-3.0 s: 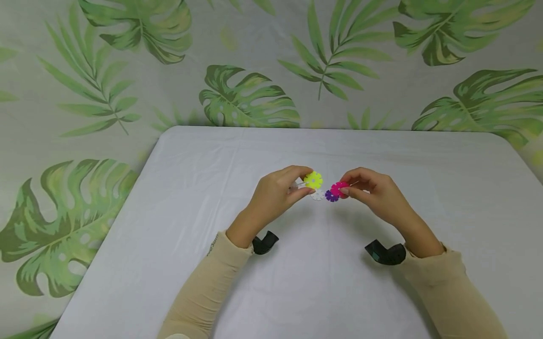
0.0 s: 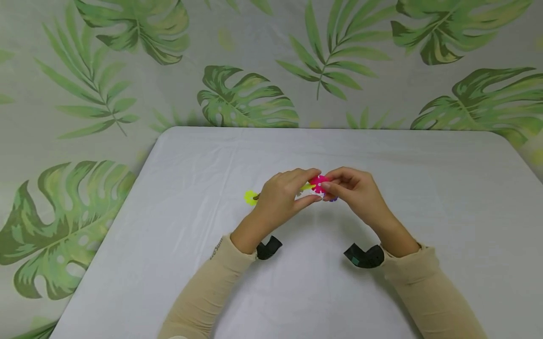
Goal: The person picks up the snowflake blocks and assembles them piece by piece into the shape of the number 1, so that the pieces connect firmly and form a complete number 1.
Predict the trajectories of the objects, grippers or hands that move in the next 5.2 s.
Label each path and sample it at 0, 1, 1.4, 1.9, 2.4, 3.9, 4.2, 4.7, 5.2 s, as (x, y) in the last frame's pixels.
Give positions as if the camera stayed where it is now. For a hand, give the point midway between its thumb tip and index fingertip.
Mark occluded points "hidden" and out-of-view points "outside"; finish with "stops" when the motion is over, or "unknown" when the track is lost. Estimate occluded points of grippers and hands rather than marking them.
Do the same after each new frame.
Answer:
yellow, white and brown snowflake block chain: (304, 189) (294, 183) (294, 183) (294, 184) (298, 186) (300, 187) (299, 190) (295, 196) (284, 187)
pink snowflake block: (320, 184) (309, 177) (308, 176) (309, 178) (312, 181) (314, 184) (311, 187) (303, 189) (292, 181)
purple snowflake block: (332, 199) (332, 199) (331, 195) (334, 185) (334, 177) (327, 181) (323, 184) (315, 187) (305, 177)
left hand: (322, 185) (312, 179) (312, 178) (312, 180) (315, 183) (318, 183) (321, 186) (320, 188) (309, 178)
right hand: (326, 185) (334, 186) (333, 193) (339, 185) (340, 180) (335, 184) (331, 185) (324, 186) (328, 176)

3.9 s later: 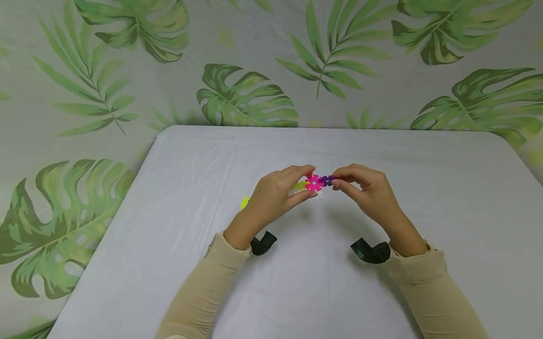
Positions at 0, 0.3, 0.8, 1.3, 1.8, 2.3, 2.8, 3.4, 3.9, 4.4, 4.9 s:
yellow, white and brown snowflake block chain: (300, 186) (299, 190) (295, 196) (284, 187) (282, 186) (282, 185) (285, 187) (290, 191) (295, 194) (300, 196) (318, 224)
pink snowflake block: (314, 184) (311, 186) (303, 189) (292, 180) (290, 178) (289, 177) (293, 178) (299, 184) (300, 187) (311, 188) (330, 192)
purple snowflake block: (327, 181) (323, 183) (316, 186) (305, 177) (302, 173) (302, 173) (304, 175) (310, 181) (311, 185) (322, 183) (339, 182)
white snowflake block: (316, 196) (316, 196) (316, 196) (316, 196) (316, 196) (315, 196) (324, 182) (327, 179) (323, 183) (335, 177) (348, 170)
left hand: (318, 183) (321, 186) (320, 188) (309, 178) (307, 174) (307, 173) (309, 176) (315, 182) (317, 186) (325, 186) (336, 188)
right hand: (334, 183) (331, 185) (324, 186) (328, 176) (322, 188) (320, 194) (328, 181) (330, 182) (329, 185) (338, 177) (349, 168)

